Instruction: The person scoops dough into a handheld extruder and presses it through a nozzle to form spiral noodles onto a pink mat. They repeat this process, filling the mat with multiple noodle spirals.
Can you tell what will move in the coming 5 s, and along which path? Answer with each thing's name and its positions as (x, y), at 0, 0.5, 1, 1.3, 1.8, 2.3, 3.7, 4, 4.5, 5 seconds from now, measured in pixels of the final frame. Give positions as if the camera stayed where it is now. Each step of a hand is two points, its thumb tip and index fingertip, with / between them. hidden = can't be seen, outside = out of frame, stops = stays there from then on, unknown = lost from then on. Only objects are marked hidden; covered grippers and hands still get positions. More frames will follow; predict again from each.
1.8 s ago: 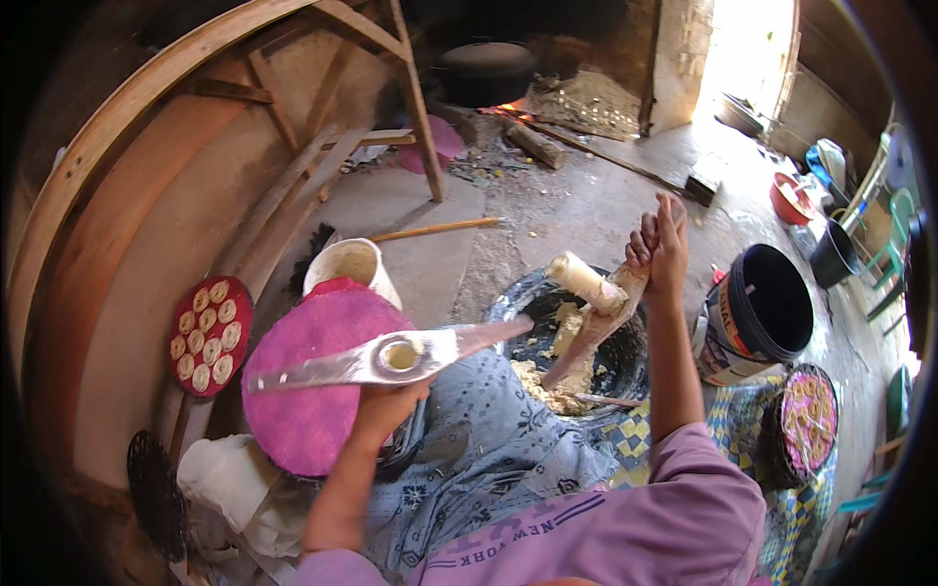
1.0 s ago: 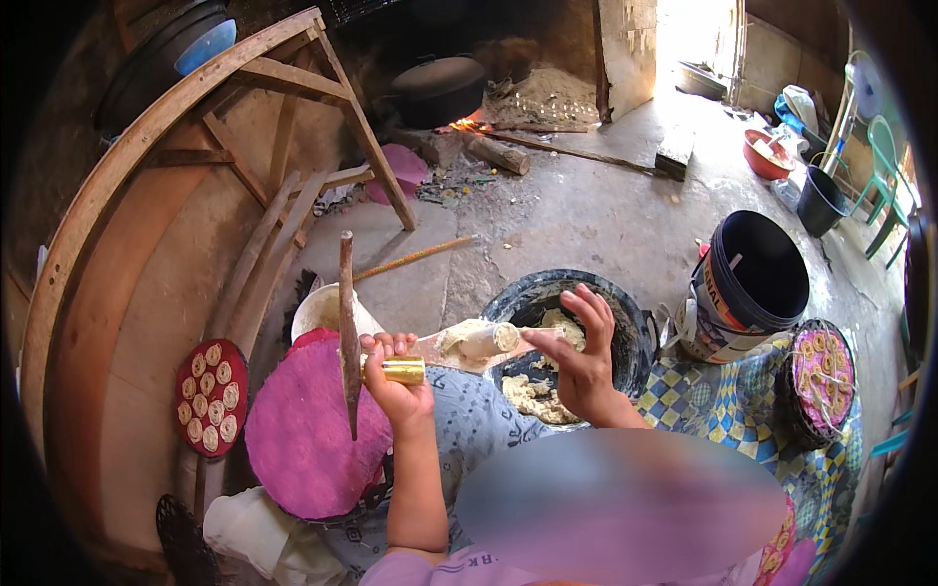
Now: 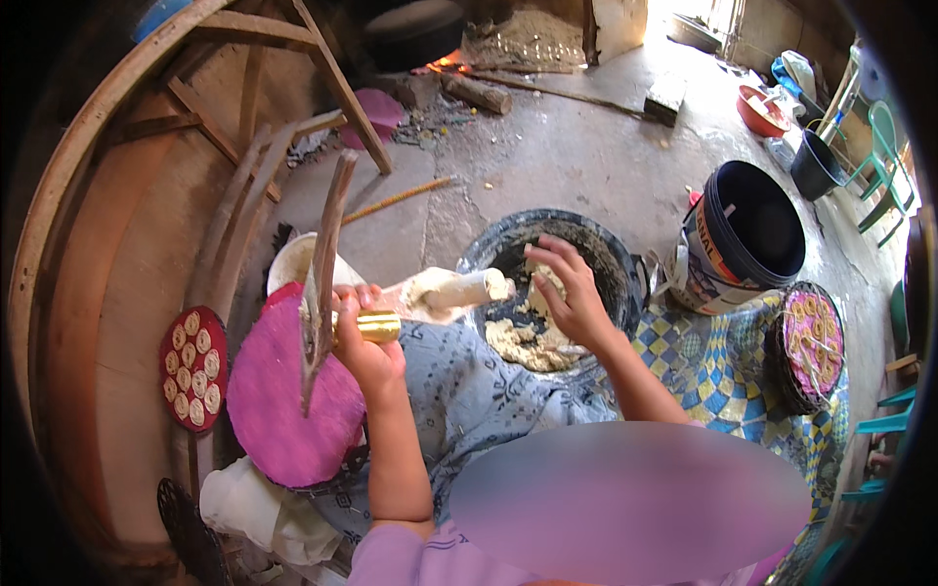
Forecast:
brass extruder barrel with wooden handles: (337, 319) (442, 296) (450, 297) (468, 290) (487, 266) (499, 251) (465, 234) (457, 228) (440, 215) (312, 279)
wooden extruder plunger: (437, 293) (430, 256) (425, 258) (410, 269) (418, 251) (413, 264) (454, 303) (458, 294) (461, 312) (465, 337)
dough scooping stick: hidden (553, 329) (524, 338) (550, 350) (587, 291) (552, 263) (536, 209) (505, 262) (513, 296) (499, 341)
left hand: (349, 301)/(340, 295) (481, 286)/(440, 265) (479, 287)/(448, 267) (472, 279)/(458, 267) (495, 254)/(484, 241) (520, 258)/(504, 240) (488, 235)/(475, 220) (478, 231)/(461, 212) (456, 216)/(442, 206) (318, 294)/(315, 263)
right hand: (543, 292)/(540, 272) (574, 337)/(577, 339) (546, 347)/(545, 348) (564, 352)/(559, 347) (615, 306)/(596, 297) (592, 286)/(568, 255) (606, 238)/(570, 204) (554, 293)/(528, 254) (572, 322)/(554, 300) (526, 293)/(481, 343)

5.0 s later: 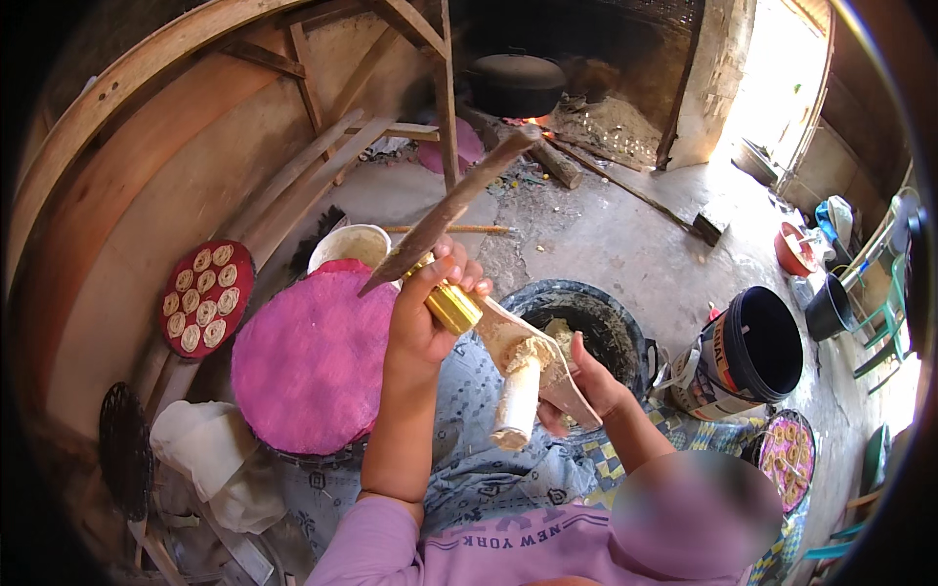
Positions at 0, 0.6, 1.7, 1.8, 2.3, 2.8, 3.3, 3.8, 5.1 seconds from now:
brass extruder barrel with wooden handles: (432, 256) (369, 401) (251, 388) (257, 385) (241, 394) (247, 399) (231, 388) (219, 542) (234, 353)
wooden extruder plunger: (528, 359) (416, 324) (236, 343) (239, 344) (222, 355) (233, 360) (221, 357) (242, 555) (219, 316)
dough scooping stick: (544, 375) (523, 450) hidden hidden hidden hidden hidden hidden hidden
left hand: (433, 272)/(439, 245) (403, 406)/(386, 380) (152, 356)/(159, 324) (162, 362)/(166, 335) (147, 375)/(147, 361) (150, 376)/(154, 363) (125, 367)/(133, 365) (124, 540)/(194, 574) (145, 338)/(155, 315)
right hand: (577, 342)/(520, 375) (459, 386)/(448, 310) (248, 326)/(301, 373) (239, 334)/(298, 369) (231, 341)/(290, 376) (251, 347)/(299, 383) (245, 337)/(284, 367) (314, 391)/(305, 394) (219, 312)/(267, 345)

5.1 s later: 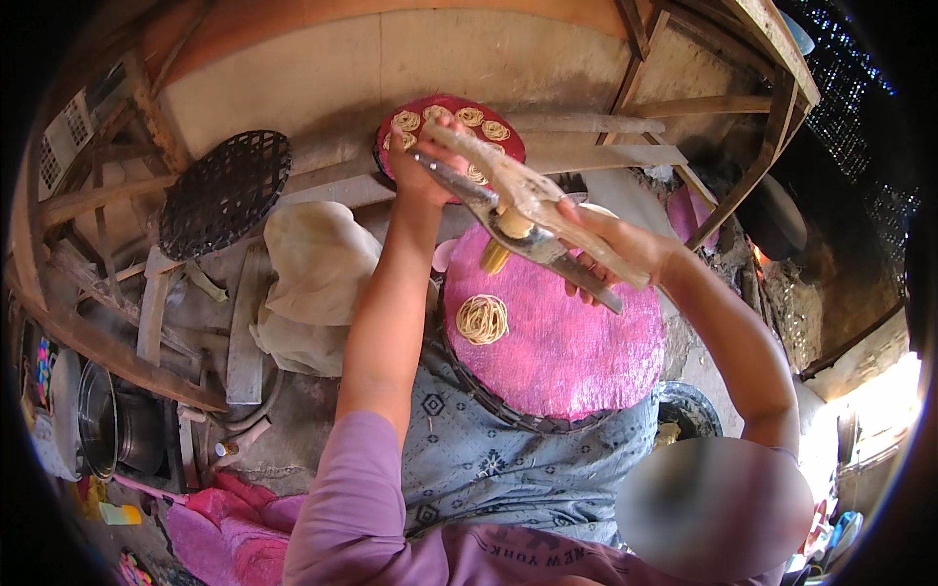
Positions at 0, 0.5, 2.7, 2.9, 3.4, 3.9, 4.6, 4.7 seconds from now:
brass extruder barrel with wooden handles: (507, 237) (499, 240) (331, 414) (358, 421) (366, 416) (376, 412) stops
wooden extruder plunger: (528, 193) (514, 197) (374, 445) (393, 451) (406, 443) (418, 440) stops
left hand: (387, 124)/(432, 118) (371, 133)/(410, 126) (138, 384)/(243, 465) (190, 377)/(305, 458) (215, 369)/(326, 446) (239, 364)/(359, 436) (234, 368)/(353, 443) (229, 375)/(351, 442)
right hand: (571, 201)/(553, 265) (553, 197)/(553, 265) (495, 246)/(490, 245) (505, 252)/(493, 247) (524, 261)/(508, 257) (515, 276)/(493, 263) (506, 275)/(486, 260) (507, 276)/(487, 259)

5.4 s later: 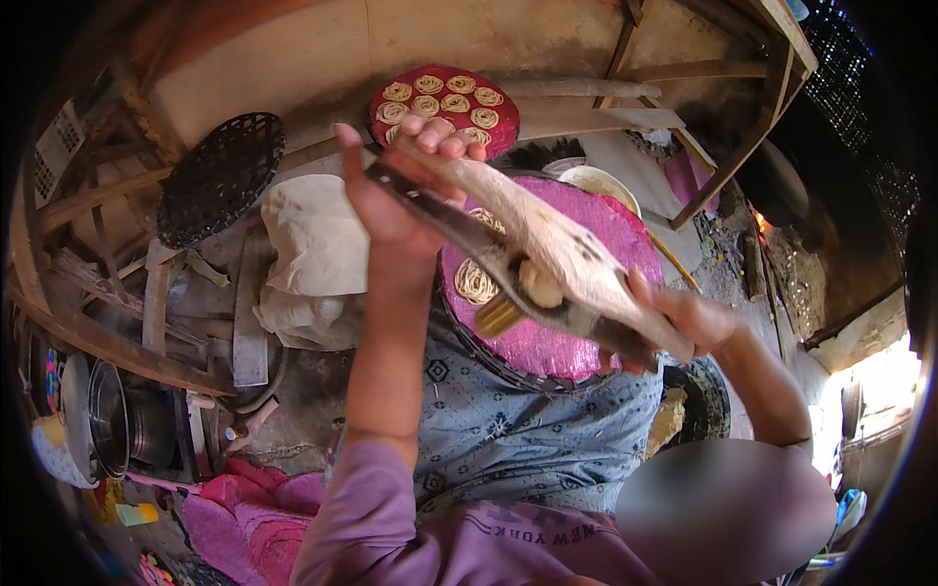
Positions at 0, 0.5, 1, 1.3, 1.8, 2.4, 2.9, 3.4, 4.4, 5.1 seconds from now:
brass extruder barrel with wooden handles: (525, 296) (530, 299) (532, 303) (552, 300) (590, 305) (607, 294) (608, 306) (598, 312) (711, 325) (581, 328)
wooden extruder plunger: (560, 252) (549, 252) (551, 260) (565, 261) (608, 268) (625, 262) (625, 278) (633, 276) (732, 328) (606, 321)
round tray with pink mat: (551, 281) (551, 281) (551, 281) (551, 281) (551, 281) (551, 281) (551, 281) (551, 281) (555, 276) (580, 284)
left hand: (322, 137)/(396, 138) (375, 165)/(407, 169) (366, 159)/(406, 171) (398, 169)/(434, 187) (447, 160)/(483, 180) (471, 150)/(504, 175) (480, 168)/(509, 197) (420, 205)/(497, 215) (439, 270)/(444, 261) (558, 366)/(579, 312)
right hand: (636, 269)/(594, 343) (612, 264)/(622, 344) (611, 270)/(616, 343) (616, 276)/(625, 335) (660, 279)/(663, 343) (669, 282)/(672, 337) (668, 295)/(673, 346) (700, 312)/(666, 360) (710, 360)/(685, 388) (601, 360)/(596, 406)

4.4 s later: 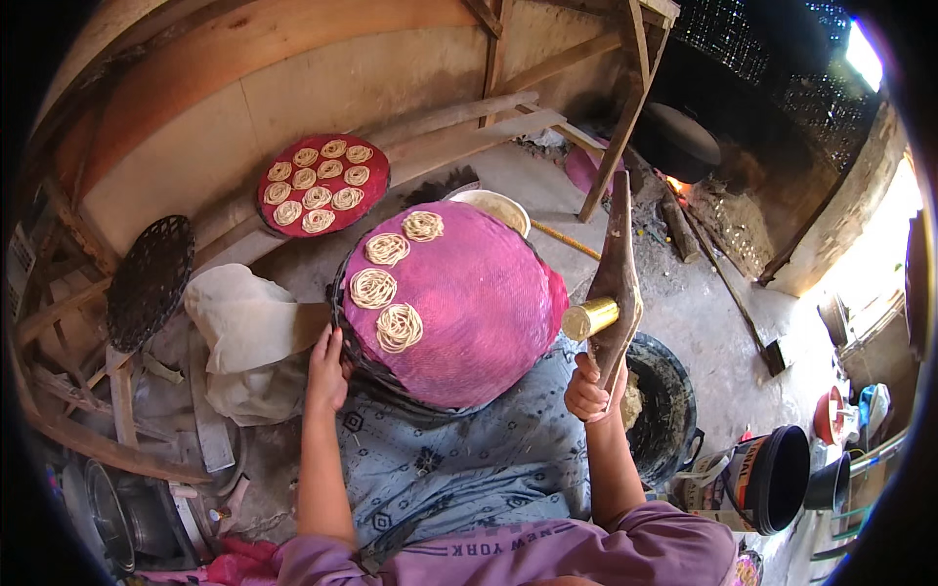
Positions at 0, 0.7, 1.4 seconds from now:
brass extruder barrel with wooden handles: (608, 305) (458, 349) (423, 358)
wooden extruder plunger: (633, 300) (479, 336) (452, 353)
left hand: (335, 328)/(342, 318) (408, 389)/(425, 336) (370, 397)/(381, 351)
right hand: (621, 339)/(597, 376) (490, 373)/(492, 417) (464, 373)/(464, 420)

